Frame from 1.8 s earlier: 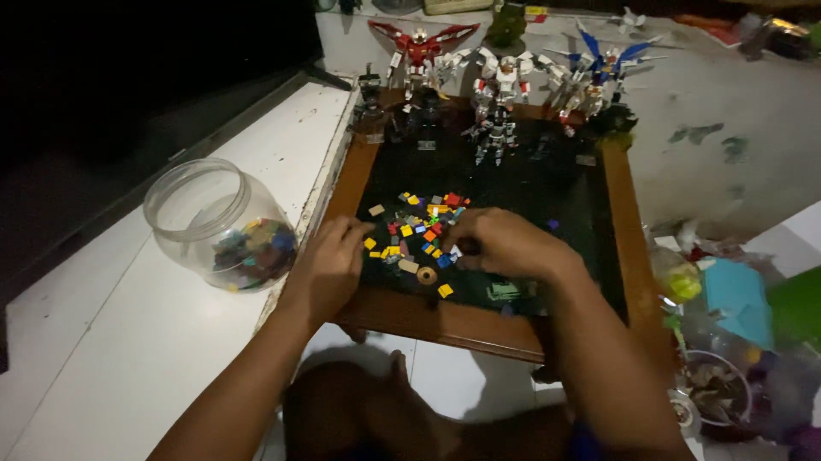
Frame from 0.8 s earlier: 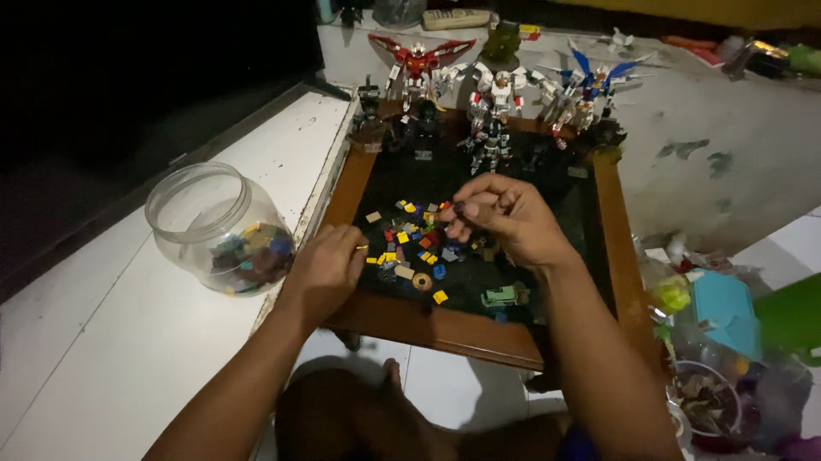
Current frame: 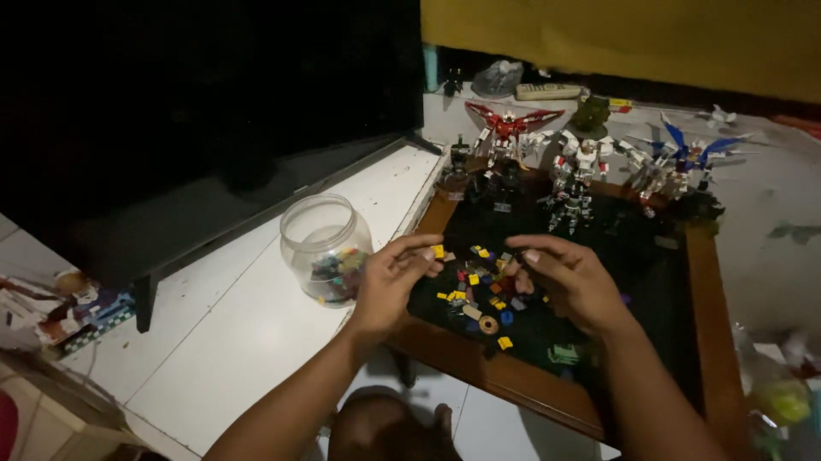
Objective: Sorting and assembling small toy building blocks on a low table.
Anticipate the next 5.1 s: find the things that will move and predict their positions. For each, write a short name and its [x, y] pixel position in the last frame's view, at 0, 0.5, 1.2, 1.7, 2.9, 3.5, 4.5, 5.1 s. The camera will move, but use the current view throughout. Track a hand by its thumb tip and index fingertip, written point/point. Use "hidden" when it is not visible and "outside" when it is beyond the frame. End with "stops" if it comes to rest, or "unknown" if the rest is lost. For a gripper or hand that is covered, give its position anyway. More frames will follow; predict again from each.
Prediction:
small yellow brick: [441, 296] [441, 296] [441, 296] [441, 296] [441, 296] [452, 275] [448, 269] [442, 262]
left hand: [430, 255]/[437, 238] [303, 204]/[305, 191] [312, 223]/[318, 217] [292, 216]/[296, 198] [438, 296]/[448, 280] [449, 279]/[453, 267] [444, 277]/[446, 258] [438, 268]/[435, 248]
right hand: [531, 256]/[516, 242] [530, 256]/[520, 247] [517, 253]/[507, 246] [316, 204]/[310, 199] [522, 283]/[516, 278] [503, 291]/[498, 283] [461, 297]/[464, 279] [462, 292]/[464, 280]

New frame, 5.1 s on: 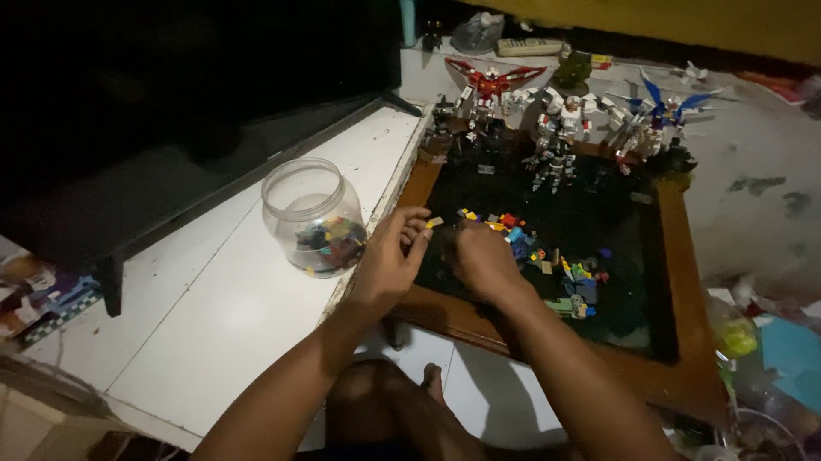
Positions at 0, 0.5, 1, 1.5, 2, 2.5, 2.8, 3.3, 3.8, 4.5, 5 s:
purple brick: [604, 252] [604, 252] [604, 252] [604, 252] [604, 252] [604, 252] [604, 252] [604, 252] [604, 252] [648, 233] [630, 221]
translucent block piece: hidden hidden hidden hidden hidden hidden hidden hidden [671, 264] [705, 271] [693, 259]
left hand: [426, 231]/[422, 212] [313, 168]/[317, 157] [317, 205]/[315, 203] [279, 165]/[273, 160] [226, 190]/[222, 187] [264, 195]/[260, 192] [440, 218]/[438, 210] [628, 240]/[639, 234] [621, 249]/[631, 244] [663, 234]/[680, 230] [659, 234]/[671, 228]
right hand: [449, 255]/[449, 244] [449, 229]/[455, 219] [473, 222]/[473, 218] [340, 184]/[343, 174] [297, 202]/[300, 207] [365, 144]/[353, 140] [632, 230]/[616, 223] [660, 287]/[663, 262] [672, 267]/[677, 255] [714, 277]/[706, 247] [716, 265]/[686, 255]

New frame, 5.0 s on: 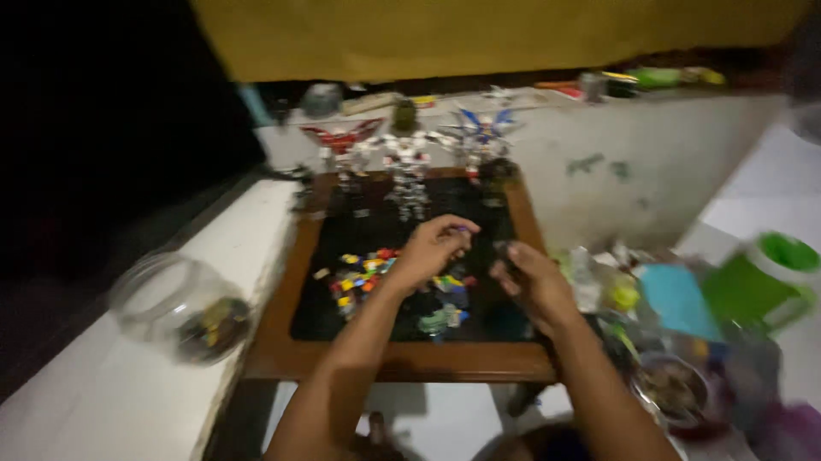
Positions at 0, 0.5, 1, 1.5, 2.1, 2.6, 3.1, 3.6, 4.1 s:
translucent block piece: [502, 250] hidden hidden hidden [114, 290] hidden hidden hidden hidden
left hand: [467, 238]/[477, 230] [176, 242]/[176, 227] [160, 297]/[157, 290] [152, 296]/[151, 294] [19, 333]/[10, 329] [31, 332]/[25, 327] [106, 326]/[101, 321] [449, 257]/[454, 249] [466, 251]/[468, 248]
right hand: [516, 250]/[499, 248] [509, 249]/[504, 238] [512, 246]/[510, 246] [497, 248]/[500, 245] [131, 289]/[123, 283] [165, 302]/[149, 302] [322, 226]/[311, 224] [526, 283]/[522, 273] [504, 258]/[504, 254]

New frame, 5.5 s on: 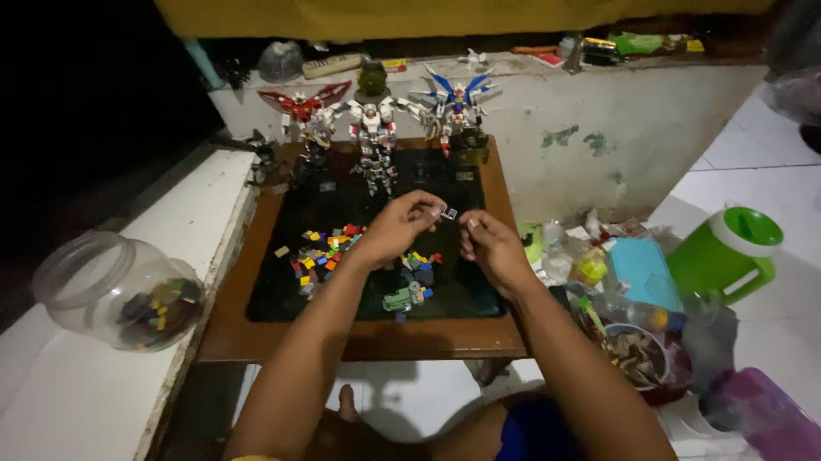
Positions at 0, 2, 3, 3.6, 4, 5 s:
left hand: [438, 213]/[442, 209] outside outside [54, 316]/[54, 309] [309, 227]/[312, 220] [358, 235]/[361, 231]
right hand: [472, 221]/[463, 222] [459, 217]/[464, 211] [84, 320]/[91, 318] [338, 201]/[325, 199] [395, 207]/[391, 202] [385, 216]/[378, 207]

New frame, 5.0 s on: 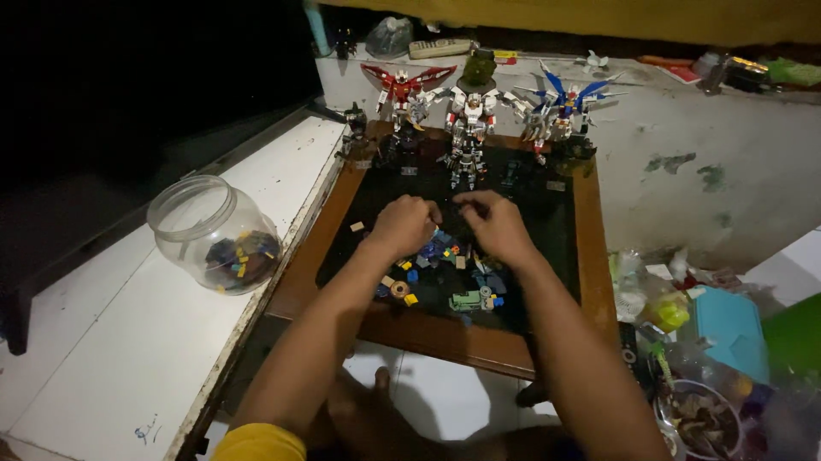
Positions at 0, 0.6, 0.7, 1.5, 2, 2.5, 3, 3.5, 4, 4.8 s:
left hand: [430, 226]/[434, 222] [435, 216]/[437, 207] [427, 195]/[435, 185] [154, 188]/[151, 180] [205, 219]/[211, 213] [217, 222]/[222, 220] [78, 225]/[85, 230] [55, 237]/[66, 246] [63, 241]/[74, 246] [450, 230]/[451, 223]
right hand: [463, 213]/[458, 202] [473, 200]/[462, 196] [476, 198]/[460, 192] [471, 198]/[464, 201] [489, 193]/[483, 196] [485, 191]/[478, 193] [302, 187]/[298, 180] [193, 227]/[196, 233] [168, 202]/[156, 216] [541, 286]/[543, 270]

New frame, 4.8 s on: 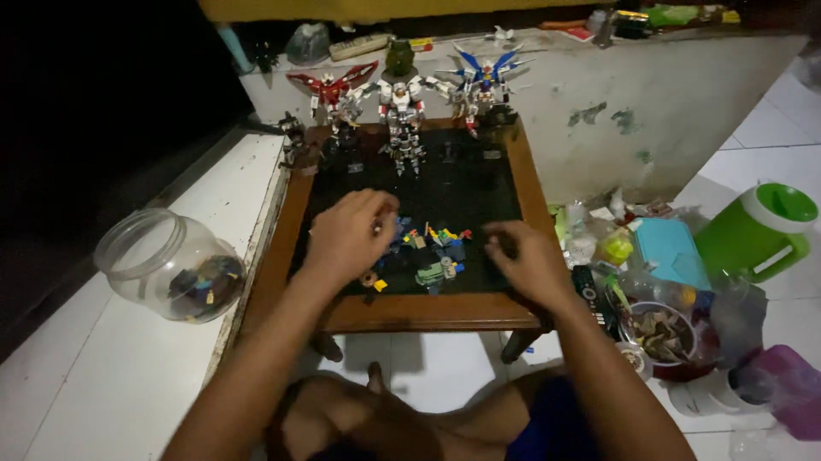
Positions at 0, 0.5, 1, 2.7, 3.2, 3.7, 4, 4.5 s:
small red brick: [467, 234] [485, 219] [488, 215] hidden hidden [100, 242] hidden hidden
left hand: [390, 212]/[390, 205] [438, 228]/[440, 216] [445, 226]/[449, 217] [159, 252]/[154, 252] [87, 233]/[90, 229] outside outside outside
right hand: [489, 245]/[489, 230] [483, 220]/[486, 213] [484, 218]/[488, 206] unknown

